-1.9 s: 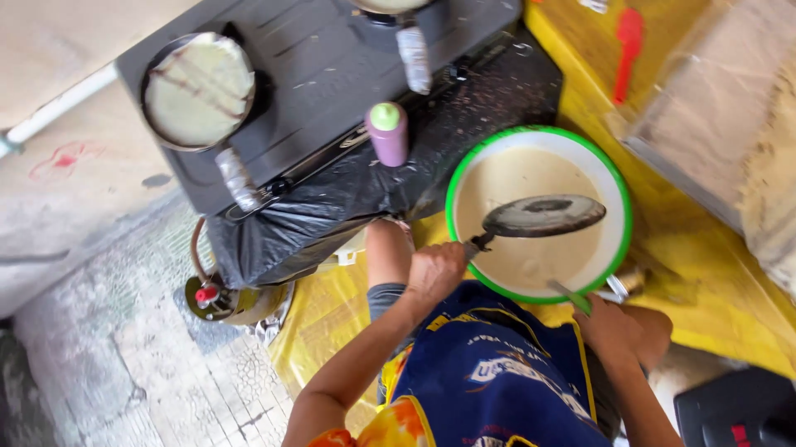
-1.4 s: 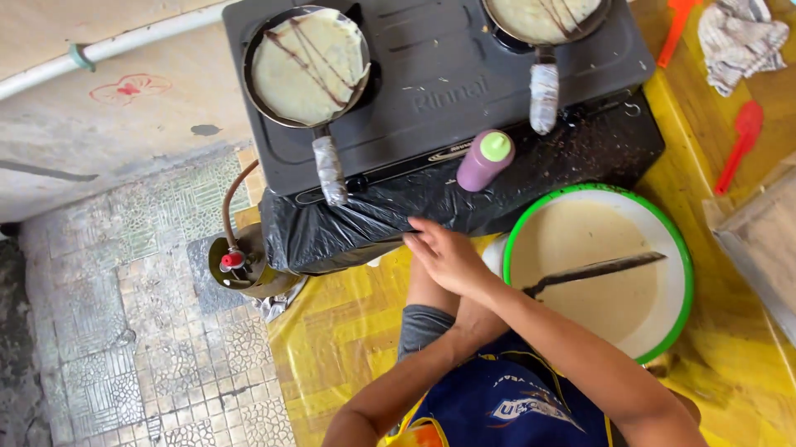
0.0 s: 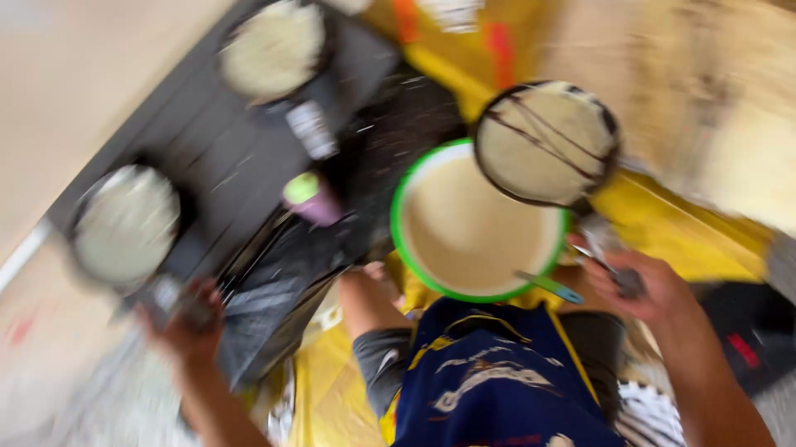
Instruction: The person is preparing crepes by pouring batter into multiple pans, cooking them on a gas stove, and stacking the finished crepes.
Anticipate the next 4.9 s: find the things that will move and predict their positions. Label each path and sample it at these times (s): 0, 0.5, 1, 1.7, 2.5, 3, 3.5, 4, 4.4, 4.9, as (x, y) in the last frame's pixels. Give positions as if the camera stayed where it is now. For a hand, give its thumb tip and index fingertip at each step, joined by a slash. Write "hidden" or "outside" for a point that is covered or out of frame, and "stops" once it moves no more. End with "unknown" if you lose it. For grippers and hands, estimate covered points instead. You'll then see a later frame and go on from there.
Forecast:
small frying pan with wrapped handle: (546, 144) (733, 22) (696, 1) (245, 286) (464, 252) (495, 249) (334, 241) (261, 260) (423, 229) (444, 209)
purple squeeze bottle with green cap: (312, 199) (312, 199) (312, 199) (312, 199) (513, 281) (578, 283) (436, 213) (363, 209) (318, 207) (318, 207)
ladle with green handle: (544, 284) (544, 284) (544, 284) (544, 284) (544, 284) (544, 284) (544, 284) (540, 281) (538, 278) (586, 234)
left hand: (147, 305)/(189, 289) (284, 312)/(321, 314) (407, 284)/(418, 295) (335, 384)/(325, 385) (444, 336)/(435, 349) (467, 329)/(460, 339) (367, 345)/(367, 361) (326, 366)/(330, 369) (413, 316)/(403, 341) (415, 285)/(389, 295)
right hand: (614, 258)/(580, 247) (756, 135)/(789, 100) (717, 126)/(737, 99) (332, 240)/(352, 184) (491, 298)/(507, 253) (552, 300)/(572, 259) (421, 229)/(435, 181) (358, 235)/(361, 194) (554, 285)/(562, 290) (644, 250)/(647, 245)

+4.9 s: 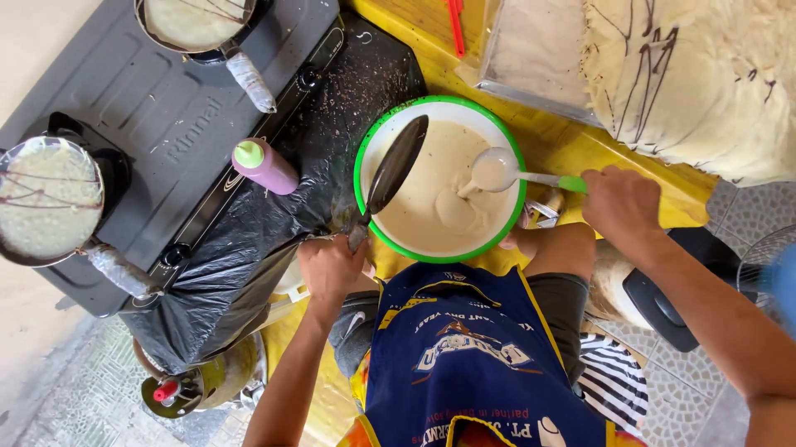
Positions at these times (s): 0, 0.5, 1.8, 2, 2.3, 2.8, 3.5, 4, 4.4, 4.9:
small frying pan with wrapped handle: (397, 164) (410, 156) (445, 179) (453, 180) (457, 171) (446, 160) (445, 170) (437, 175) (420, 171) (406, 179)
small frying pan with wrapped handle: (197, 19) (197, 19) (197, 19) (197, 19) (197, 19) (197, 19) (197, 19) (197, 19) (197, 19) outside
ladle with green handle: (529, 176) (471, 171) (483, 161) (483, 165) (520, 155) (504, 149) (493, 232) (489, 238) (505, 245) (505, 245)
left hand: (369, 241)/(344, 253) (384, 220)/(379, 244) (415, 226)/(407, 249) (418, 240)/(407, 257) (420, 251)/(419, 268) (407, 244)/(405, 259) (382, 234)/(361, 247) (378, 240)/(364, 244) (382, 239)/(365, 245) (399, 243)/(396, 265)
right hand: (586, 194)/(590, 189) (545, 206)/(538, 182) (538, 210)/(539, 184) (536, 211)/(539, 187) (575, 213)/(578, 189) (559, 210)/(565, 185) (519, 253)/(523, 239) (509, 251)/(506, 235) (411, 168)/(410, 149) (230, 51)/(232, 69)

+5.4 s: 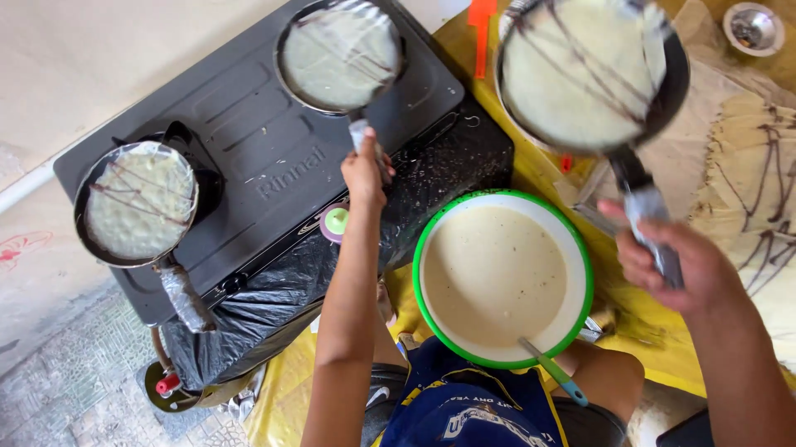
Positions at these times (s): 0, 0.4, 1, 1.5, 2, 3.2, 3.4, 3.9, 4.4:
small frying pan with wrapped handle: (590, 68) (684, 222) outside (496, 166) (216, 297) (469, 273) (315, 233) (250, 266) (451, 250)
purple squeeze bottle with green cap: (335, 223) (335, 223) (335, 223) (335, 223) (338, 229) (574, 345) (464, 255) (397, 237) (343, 222)
ladle with green handle: (547, 365) (547, 365) (547, 365) (547, 365) (547, 365) (547, 365) (547, 365) (547, 353) (548, 340)
left hand: (369, 132)/(377, 151) (359, 143)/(388, 151) (433, 302)/(466, 330) (544, 360)/(527, 309) (285, 404)/(285, 421) (438, 375)/(427, 380) (357, 371)/(350, 371) (327, 399)/(322, 403) (417, 338)/(401, 347)
right hand: (639, 229)/(601, 210) (719, 357)/(675, 319) outside (548, 303)/(536, 309) (325, 256)/(353, 202) (539, 349)/(569, 311) (442, 278)/(466, 226) (358, 257)/(375, 210) (564, 361)/(566, 362)

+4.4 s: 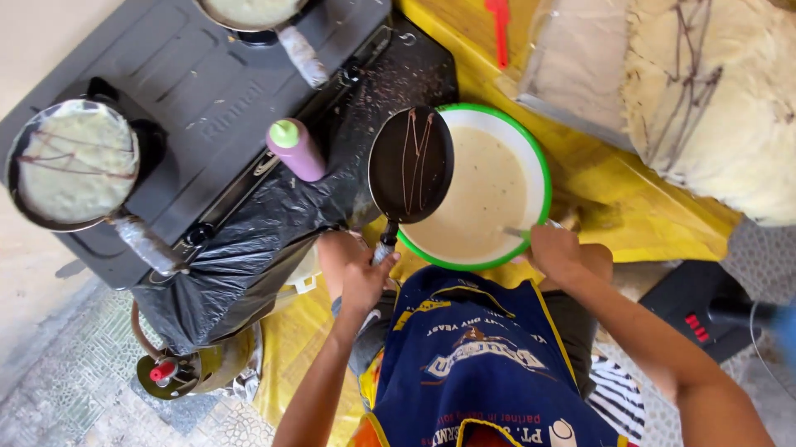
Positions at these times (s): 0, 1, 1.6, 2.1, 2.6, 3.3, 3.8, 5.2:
small frying pan with wrapped handle: (412, 164) (442, 152) (427, 143) (469, 163) (488, 173) (501, 144) (441, 150) (448, 186)
ladle with green handle: (519, 233) (513, 175) (513, 143) (520, 157) (543, 154) (509, 180) (535, 215) (524, 261)
left hand: (397, 254)/(384, 268) (418, 219)/(411, 239) (422, 235)/(430, 251) (436, 209)/(432, 234) (445, 248)/(439, 263) (464, 248)/(459, 260) (412, 237)/(387, 243) (376, 274)/(371, 265)
right hand: (536, 249)/(539, 250) (575, 218)/(577, 193) (588, 201)/(583, 179) (575, 210)/(580, 185) (584, 213)/(596, 189) (580, 233)/(586, 209) (574, 252)/(578, 240) (351, 265)/(342, 248)

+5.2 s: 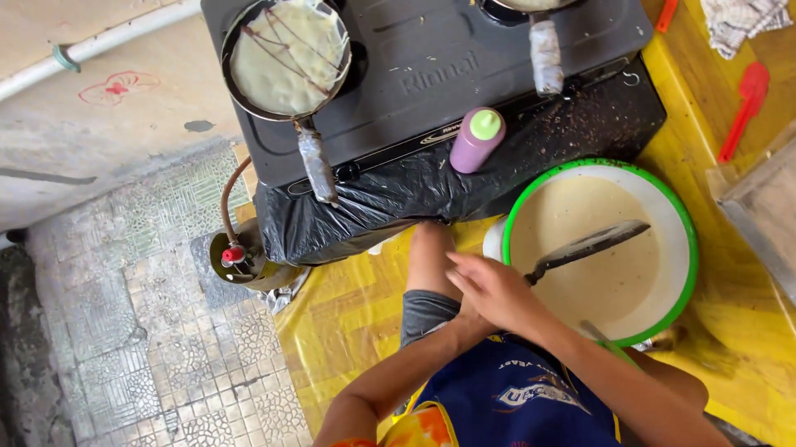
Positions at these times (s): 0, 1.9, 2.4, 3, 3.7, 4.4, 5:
small frying pan with wrapped handle: (287, 57) outside outside (450, 142) (471, 209) (620, 267) (350, 148)
small frying pan with wrapped handle: (593, 246) (285, 55) stops
purple squeeze bottle with green cap: (476, 140) (476, 140) (476, 140) (517, 184) (574, 243) (713, 366) (474, 152)
left hand: (471, 284)/(470, 273) (335, 223)/(368, 259) (410, 233)/(418, 263) (514, 305)/(504, 298) (445, 306)/(435, 318) (548, 338)/(530, 346) (404, 298)/(399, 299)
right hand: (468, 271)/(466, 250) outside outside (518, 279)/(492, 306) (537, 245)/(570, 200) (670, 369)/(702, 332) (456, 169)/(491, 130)

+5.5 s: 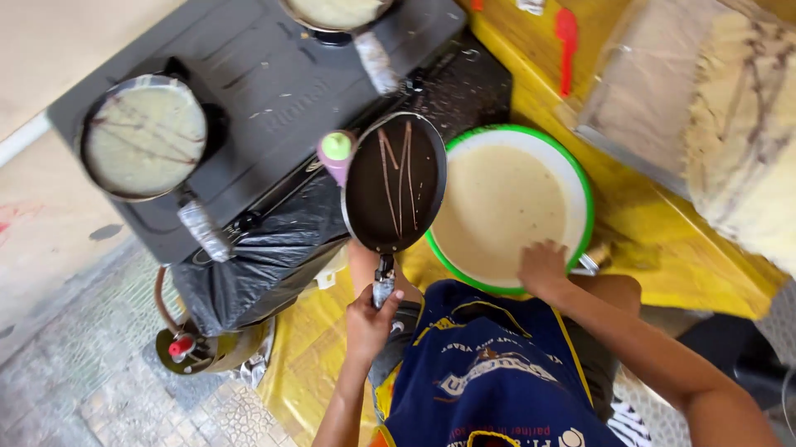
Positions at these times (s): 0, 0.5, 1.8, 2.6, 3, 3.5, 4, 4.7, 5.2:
small frying pan with wrapped handle: (394, 181) (475, 185) (485, 170) (532, 215) (543, 200) (513, 190) (523, 201) (506, 210) (496, 208)
ladle with green handle: hidden (597, 238) (599, 185) (586, 210) (630, 210) (621, 216) (562, 274) (554, 283) (561, 284)
left hand: (398, 292)/(383, 306) (437, 267)/(416, 274) (462, 262)/(467, 280) (491, 260)/(475, 277) (492, 274)/(480, 290) (472, 267)/(451, 278) (452, 258)/(428, 261) (441, 259)/(434, 266) (451, 255)/(437, 267)
right hand: (521, 271)/(528, 257) (623, 258)/(624, 258) (652, 245)/(651, 224) (614, 262)/(626, 241) (659, 276)/(672, 252) (646, 269)/(656, 254) (582, 299)/(579, 283) (558, 292)/(567, 280) (431, 97)/(443, 74)

